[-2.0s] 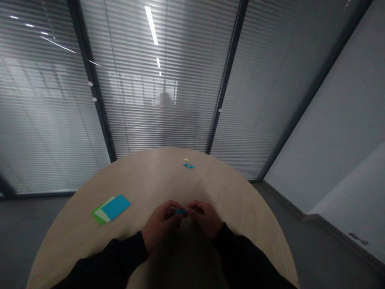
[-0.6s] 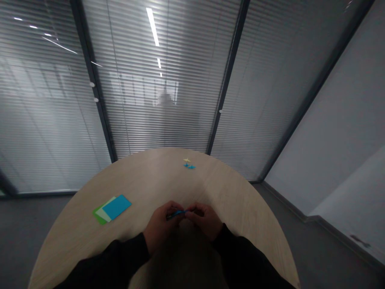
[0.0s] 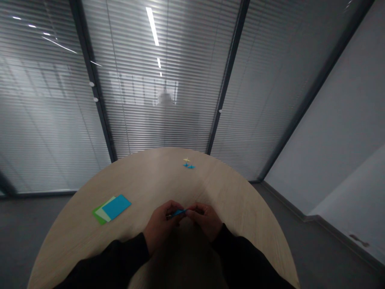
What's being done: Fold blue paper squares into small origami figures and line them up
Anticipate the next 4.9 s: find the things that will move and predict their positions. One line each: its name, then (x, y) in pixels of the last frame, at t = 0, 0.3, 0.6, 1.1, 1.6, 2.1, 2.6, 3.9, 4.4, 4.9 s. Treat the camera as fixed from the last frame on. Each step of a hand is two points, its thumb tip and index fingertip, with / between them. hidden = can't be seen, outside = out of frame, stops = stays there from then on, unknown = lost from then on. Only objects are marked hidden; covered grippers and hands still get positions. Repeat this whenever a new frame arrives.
left hand: (185, 214)/(183, 213) (185, 214)/(183, 210) (185, 216)/(185, 210) (187, 214)/(185, 209) (182, 205)/(184, 211) (186, 208)/(184, 212) (183, 207)/(185, 210) (185, 209)/(185, 214) (186, 208)/(186, 217) (183, 205)/(184, 211)
right hand: (186, 212)/(187, 214) (185, 213)/(186, 213) (183, 215)/(185, 212) (185, 209)/(186, 208) (185, 209)/(186, 209) (187, 207)/(186, 208) (185, 212)/(186, 210) (184, 212)/(186, 213) (183, 211)/(188, 212) (182, 209)/(186, 206)

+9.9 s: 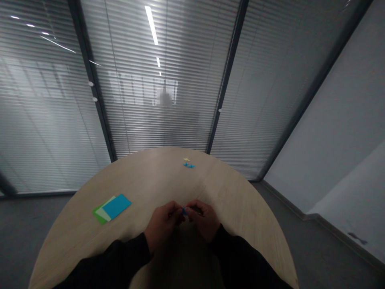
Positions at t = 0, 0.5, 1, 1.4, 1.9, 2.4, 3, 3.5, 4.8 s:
small folded blue paper: (184, 212) (184, 210) (184, 208) (182, 208) (182, 208) (182, 207) (184, 206) (183, 205) (180, 205)
left hand: (183, 209)/(183, 217) (181, 209)/(182, 217) (178, 208)/(180, 215) (179, 203)/(183, 209) (180, 207)/(180, 205) (180, 206)/(184, 202) (180, 207)/(183, 201) (181, 209)/(182, 201) (182, 207)/(186, 203)

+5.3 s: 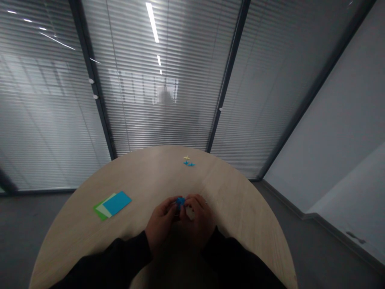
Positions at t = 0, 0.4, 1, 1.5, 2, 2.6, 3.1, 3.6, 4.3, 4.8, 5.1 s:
left hand: (182, 203)/(185, 199) (184, 208)/(186, 204) (182, 205)/(184, 201) (183, 207)/(183, 201) (180, 207)/(183, 202) (180, 208)/(185, 204) (181, 209)/(185, 206) (181, 208)/(185, 205) (181, 208)/(181, 206) (180, 211)/(181, 207) (178, 212)/(182, 209)
right hand: (184, 206)/(184, 208) (183, 208)/(184, 204) (183, 208)/(183, 207) (183, 206)/(182, 207) (185, 209)/(184, 208) (185, 208)/(184, 205) (184, 208)/(184, 207) (184, 209)/(183, 205) (184, 207)/(186, 204) (183, 213)/(185, 215) (185, 213)/(186, 212)

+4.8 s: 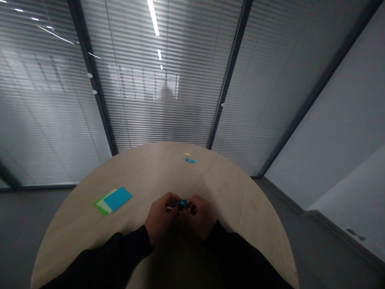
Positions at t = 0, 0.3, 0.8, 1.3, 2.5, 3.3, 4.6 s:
right hand: (183, 209)/(185, 211) (186, 209)/(187, 208) (185, 207)/(186, 203) (186, 205)/(187, 201) (185, 206)/(187, 206) (187, 205)/(186, 200) (186, 205)/(188, 205)

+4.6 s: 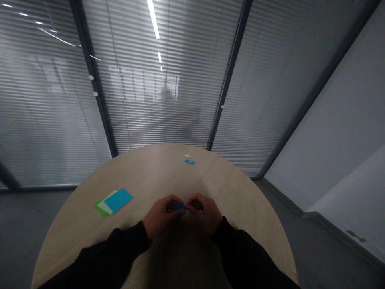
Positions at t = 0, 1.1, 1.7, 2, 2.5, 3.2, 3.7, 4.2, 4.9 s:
right hand: (187, 206)/(188, 206) (185, 209)/(186, 211) (185, 208)/(185, 201) (185, 206)/(184, 203) (186, 207)/(183, 204) (187, 205)/(183, 202) (189, 203)/(185, 202) (190, 198)/(187, 198) (187, 201)/(189, 209)

